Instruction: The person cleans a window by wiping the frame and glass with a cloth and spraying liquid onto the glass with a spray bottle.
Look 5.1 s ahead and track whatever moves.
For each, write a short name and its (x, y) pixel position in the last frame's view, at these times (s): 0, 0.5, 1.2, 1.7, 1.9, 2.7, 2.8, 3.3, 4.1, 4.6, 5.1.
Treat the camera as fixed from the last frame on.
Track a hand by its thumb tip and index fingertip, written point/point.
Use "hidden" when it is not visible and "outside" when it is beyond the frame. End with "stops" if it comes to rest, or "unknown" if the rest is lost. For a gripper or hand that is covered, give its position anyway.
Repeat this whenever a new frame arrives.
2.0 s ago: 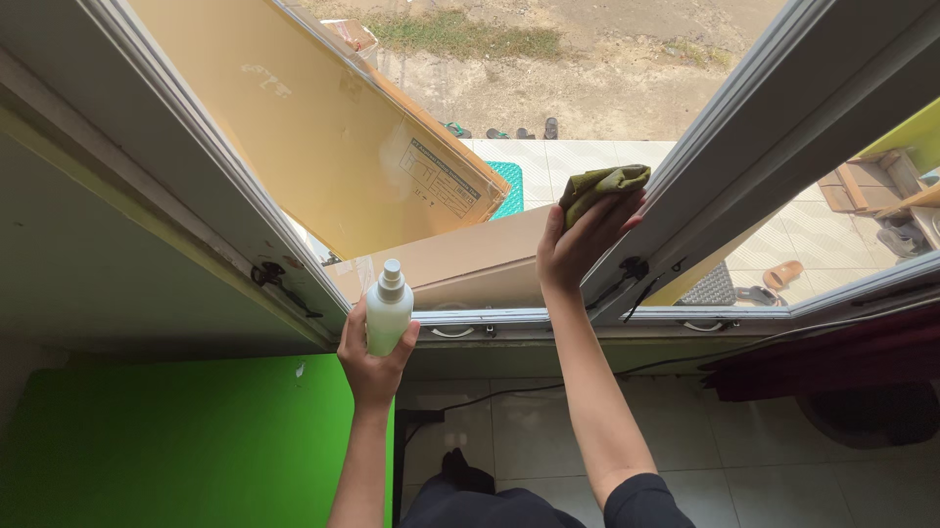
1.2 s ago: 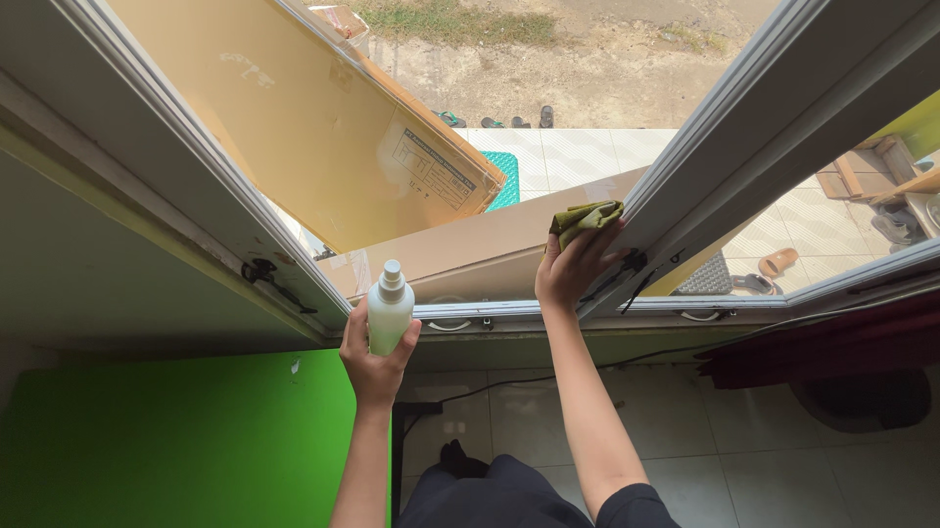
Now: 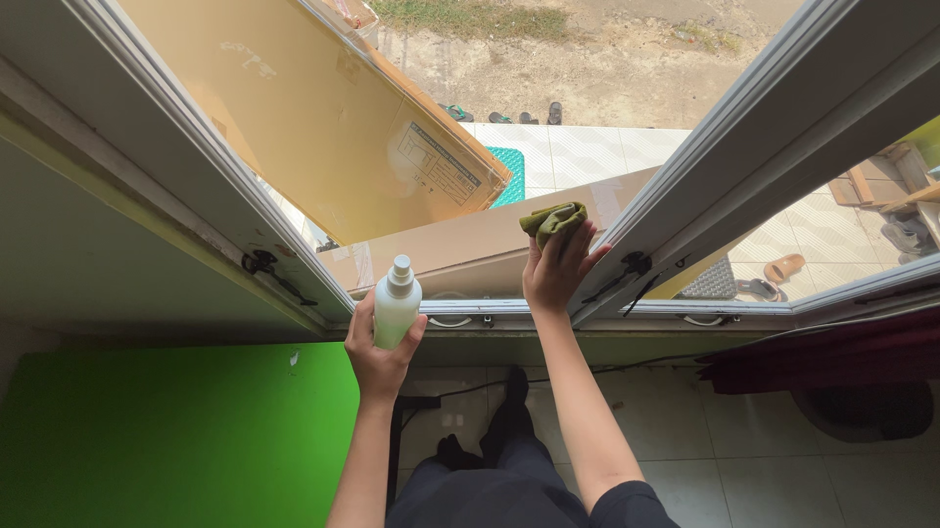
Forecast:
white spray bottle: (397, 302) (386, 311) (391, 314) (386, 318) (382, 319) (391, 326) (392, 328) (381, 344) (381, 380) (375, 388) (381, 380)
folded olive-green cloth: (554, 221) (619, 212) (543, 216) (591, 248) (615, 231) (550, 212) (554, 220) (612, 220) (590, 243) (565, 264) (572, 248)
left hand: (425, 318)/(383, 286) (413, 324)/(375, 296) (419, 327)/(380, 298) (413, 331)/(375, 303) (410, 333)/(371, 305) (419, 339)/(379, 310) (420, 340)/(380, 313) (410, 358)/(371, 331) (410, 390)/(370, 365) (403, 397)/(364, 373) (409, 387)/(372, 362)
right hand: (533, 239)/(563, 222) (581, 224)/(641, 217) (528, 238)/(546, 220) (557, 256)/(609, 250) (576, 239)/(632, 235) (532, 235)/(550, 217) (538, 239)/(560, 219) (576, 230)/(630, 221) (560, 255)/(590, 245) (544, 274)/(574, 258) (553, 257)/(581, 242)

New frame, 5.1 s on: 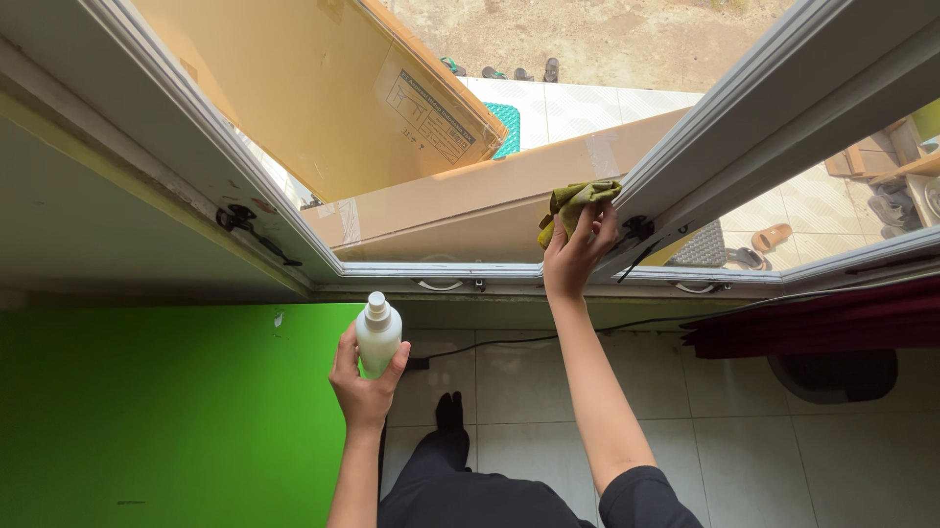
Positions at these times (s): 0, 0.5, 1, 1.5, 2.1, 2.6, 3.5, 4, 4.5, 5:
white spray bottle: (378, 336) (400, 322) (424, 348) (436, 361) (433, 368) (437, 367) (429, 375) (430, 371) (439, 365) (439, 373)
folded olive-green cloth: (579, 205) (563, 248) (551, 265) (525, 252) (554, 245) (507, 250) (541, 255) (549, 243) (541, 260) (541, 243)
left hand: (406, 344)/(368, 317) (426, 333)/(389, 306) (445, 356)/(414, 329) (457, 369)/(431, 343) (455, 374)/(428, 350) (458, 373)/(433, 350) (452, 379)/(423, 357) (451, 382)/(423, 351) (460, 375)/(422, 332) (458, 367)/(422, 333)
right hand: (557, 215)/(588, 199) (551, 255)/(577, 245) (538, 273)/(569, 265) (514, 255)/(539, 247) (550, 247)/(574, 243) (498, 254)/(516, 250) (539, 253)/(559, 253) (544, 243)/(569, 236) (541, 258)/(562, 255) (538, 241)/(565, 234)

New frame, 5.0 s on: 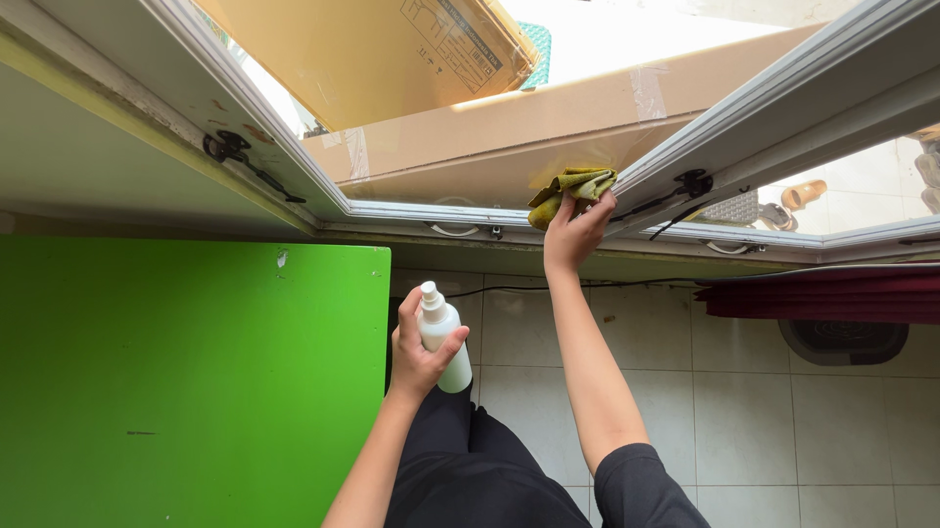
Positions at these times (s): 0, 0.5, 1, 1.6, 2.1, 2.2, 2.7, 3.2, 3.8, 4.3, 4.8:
white spray bottle: (442, 336) (442, 340) (442, 334) (424, 338) (455, 296) (469, 277) (478, 253) (421, 284) stops
folded olive-green cloth: (571, 191) (567, 202) (586, 182) (545, 193) (585, 205) (586, 206) (590, 207) (540, 201) (533, 196) (478, 199) (570, 208)
left hand: (465, 331)/(425, 288) (439, 323)/(435, 275) (469, 319)/(439, 282) (447, 322)/(413, 293) (477, 284)/(460, 252) (490, 269)/(476, 235) (496, 244)/(482, 217) (442, 281)/(424, 270) (432, 284)/(415, 270) stops
right hand: (568, 188)/(602, 182) (569, 197)/(595, 201) (582, 181)/(618, 177) (534, 194)/(568, 188) (582, 206)/(614, 199) (584, 207)/(618, 201) (587, 207)/(623, 203) (517, 203)/(561, 198) (523, 196)/(559, 192) (472, 203)/(495, 196) (569, 206)/(599, 203)

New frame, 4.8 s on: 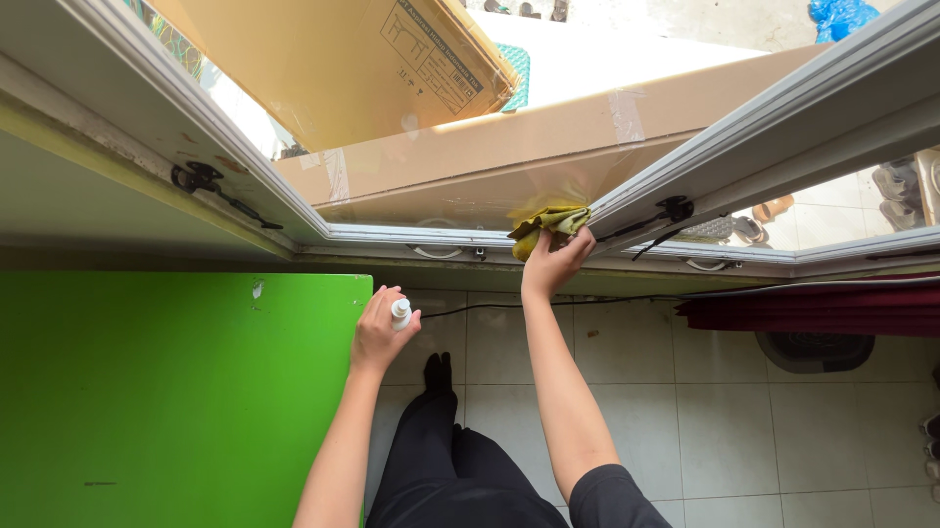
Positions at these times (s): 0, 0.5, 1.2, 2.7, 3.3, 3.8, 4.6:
white spray bottle: (399, 314) (403, 320) (399, 322) (403, 344) (421, 389) (443, 446) (460, 403)
folded olive-green cloth: (548, 226) (494, 226) (541, 228) (539, 224) (573, 228) (568, 226) (528, 216)
left hand: (416, 312)/(400, 296) (420, 317)/(404, 303) (418, 318)/(400, 305) (426, 338)/(406, 326) (443, 380)/(423, 369) (465, 431)/(442, 424) (477, 390)/(444, 379)
right hand: (546, 224)/(576, 220) (487, 229)/(514, 221) (542, 231)/(566, 224) (544, 229)/(555, 223) (567, 228)/(591, 225) (570, 228)/(588, 223) (546, 225)/(534, 221)

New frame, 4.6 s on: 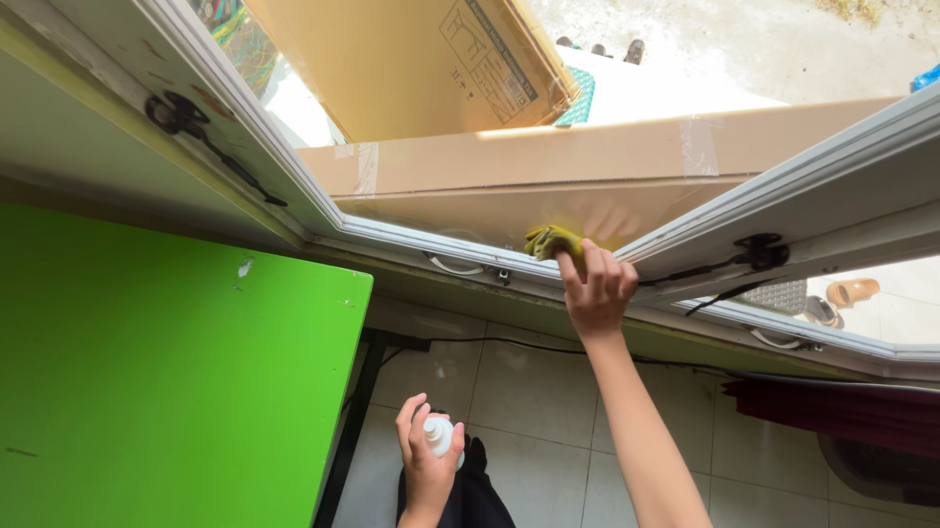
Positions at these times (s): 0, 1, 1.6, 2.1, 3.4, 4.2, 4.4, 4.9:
white spray bottle: (439, 437) (442, 422) (423, 387) (390, 364) (427, 432) (439, 435) (451, 448) (441, 446)
folded olive-green cloth: (557, 243) (566, 212) (532, 224) (546, 212) (498, 200) (578, 229) (513, 210) (563, 232)
left hand: (462, 427)/(426, 406) (464, 417)/(435, 395) (449, 387)/(428, 364) (418, 363)/(397, 347) (453, 424)/(423, 409) (467, 430)/(446, 420) (475, 438)/(460, 433) (465, 441)/(441, 428)
right hand: (575, 257)/(562, 249) (567, 219)/(575, 218) (549, 231)/(541, 230) (523, 218)/(546, 214) (485, 209)/(507, 203) (568, 224)/(591, 230) (505, 214)/(526, 209) (554, 235)/(572, 240)

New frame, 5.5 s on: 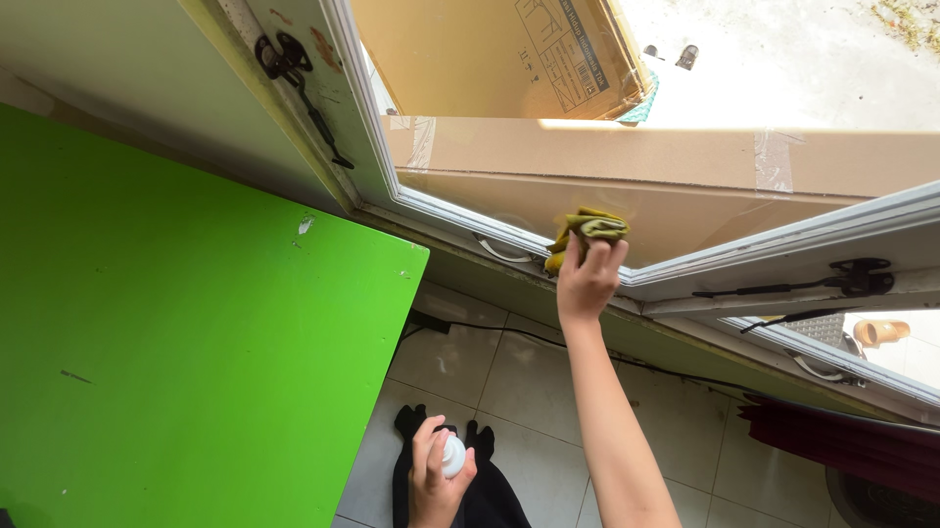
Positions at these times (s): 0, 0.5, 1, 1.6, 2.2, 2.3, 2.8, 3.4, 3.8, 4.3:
white spray bottle: (449, 455) (448, 446) (451, 444) (479, 323) (477, 301) (477, 304) (474, 303) (469, 302) (455, 287) (453, 287)
folded olive-green cloth: (587, 233) (624, 248) (638, 253) (623, 254) (638, 254) (640, 257) (565, 236) (634, 246) (572, 247) (628, 257)
left hand: (471, 451)/(444, 432) (469, 447)/(431, 419) (475, 438)/(442, 414) (504, 320)/(485, 289) (503, 301)/(482, 266) (501, 303)/(476, 267) (496, 300)/(471, 275) (495, 304)/(475, 277) (480, 292)/(466, 265) (476, 294)/(459, 265)
right hand: (572, 231)/(591, 242) (612, 245)/(632, 254) (626, 251)/(679, 257) (612, 263)/(638, 258) (623, 253)/(668, 260) (617, 245)/(672, 258) (562, 244)/(581, 234) (624, 250)/(666, 249) (571, 254)/(570, 242) (615, 261)/(654, 260)

